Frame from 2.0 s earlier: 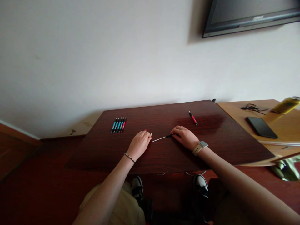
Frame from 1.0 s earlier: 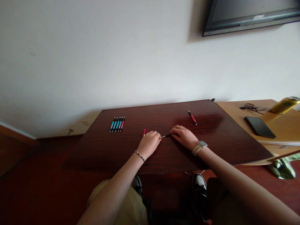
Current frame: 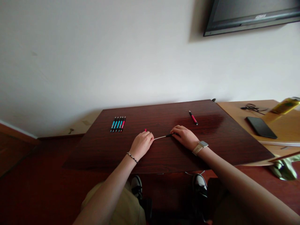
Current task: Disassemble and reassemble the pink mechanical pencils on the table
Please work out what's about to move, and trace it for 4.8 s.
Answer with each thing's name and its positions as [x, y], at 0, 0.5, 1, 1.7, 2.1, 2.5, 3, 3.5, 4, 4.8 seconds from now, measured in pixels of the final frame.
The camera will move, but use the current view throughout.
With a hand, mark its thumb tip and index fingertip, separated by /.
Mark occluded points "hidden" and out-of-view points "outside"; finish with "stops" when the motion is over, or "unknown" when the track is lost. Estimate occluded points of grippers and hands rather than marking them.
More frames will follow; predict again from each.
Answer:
left hand: [153, 139]/[153, 141] [161, 136]/[160, 139] [164, 134]/[164, 137] [156, 140]/[155, 141] [156, 146]/[156, 149] [161, 147]/[160, 149] [169, 147]/[165, 144] [168, 143]/[163, 145] [163, 145]/[157, 148] [149, 135]/[150, 135]
right hand: [173, 134]/[171, 135] [173, 134]/[171, 135] [173, 134]/[170, 135] [172, 133]/[169, 134] [171, 133]/[167, 134] [170, 134]/[165, 134] [171, 135]/[165, 130] [171, 135]/[168, 132] [171, 137]/[171, 137] [172, 141]/[172, 142]

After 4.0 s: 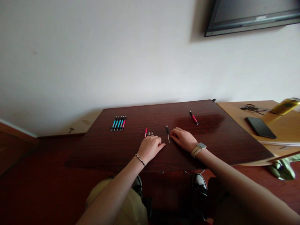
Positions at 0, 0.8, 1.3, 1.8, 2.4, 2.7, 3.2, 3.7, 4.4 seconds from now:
small white plunger piece: [149, 133] [148, 134] [147, 135] [150, 133] [151, 133] [152, 133] [153, 134] [154, 134] [157, 134]
small white cam piece: [152, 133] [152, 133] [152, 133] [152, 133] [153, 133] [154, 133] [155, 134] [156, 134] [158, 133]
left hand: [164, 145]/[158, 147] [150, 134]/[150, 134] [147, 136]/[147, 134] [148, 133]/[150, 133] [153, 133]/[155, 133] [154, 134]/[154, 133] [151, 133]/[152, 134] [153, 133]/[154, 135] [156, 135]/[156, 135]
right hand: [172, 136]/[172, 137] [173, 141]/[172, 141] [174, 143]/[173, 143] [173, 142]/[172, 143] [173, 142]/[172, 143] [172, 141]/[172, 142] [172, 141]/[172, 142] [172, 141]/[171, 142] [167, 137]/[163, 134]

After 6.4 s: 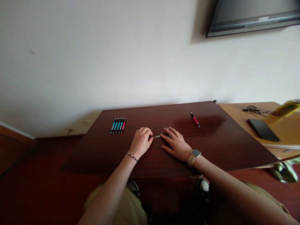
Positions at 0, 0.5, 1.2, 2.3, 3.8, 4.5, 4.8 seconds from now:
pink pen barrel: hidden [146, 135] [147, 140] [150, 139] [151, 138] [155, 138] [154, 138]
left hand: [152, 138]/[153, 136] [146, 140]/[144, 140] [141, 143]/[141, 143] [144, 141]/[143, 143] [145, 140]/[145, 141] [150, 140]/[150, 141] [151, 140]/[150, 141]

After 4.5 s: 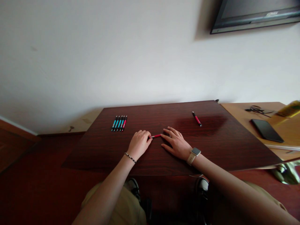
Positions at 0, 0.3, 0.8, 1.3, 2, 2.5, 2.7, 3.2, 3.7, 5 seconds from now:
black pen grip with white refill: hidden hidden [172, 144] [172, 144] [168, 137] [171, 139] [174, 141] [181, 150] [188, 165] [222, 178]
pink pen barrel: [156, 136] [155, 137] [151, 132] [152, 132] [156, 133] [155, 136] [157, 136] [160, 139] [162, 140] [166, 137]
left hand: [151, 138]/[150, 139] [152, 138]/[151, 139] [152, 134]/[152, 134] [153, 133]/[154, 134] [155, 136]/[156, 137] [153, 138]/[154, 138] [155, 139]/[156, 138] [158, 140]/[160, 140] [161, 142]/[162, 142] [165, 139]/[165, 138]
right hand: [163, 145]/[160, 135] [162, 147]/[158, 135] [164, 146]/[161, 128] [177, 135]/[166, 127] [172, 133]/[170, 133] [177, 133]/[173, 132] [177, 133]/[173, 132] [175, 137]/[172, 136] [173, 139]/[170, 139] [183, 138]/[180, 133]

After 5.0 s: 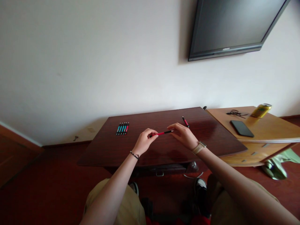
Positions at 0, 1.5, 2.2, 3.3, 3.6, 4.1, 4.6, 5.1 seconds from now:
pink pen barrel: [159, 134] [159, 136] [160, 134] [171, 133] [170, 133] [170, 132] [162, 127] [161, 129]
left hand: [158, 135]/[159, 135] [158, 136]/[159, 137] [156, 135]/[157, 135] [146, 137]/[146, 133] [145, 136]/[146, 134] [145, 135]/[148, 135] [152, 131]/[152, 129] [152, 130]/[151, 129]
right hand: [171, 133]/[169, 130] [166, 134]/[168, 136] [167, 131]/[170, 137] [171, 126]/[171, 127] stops

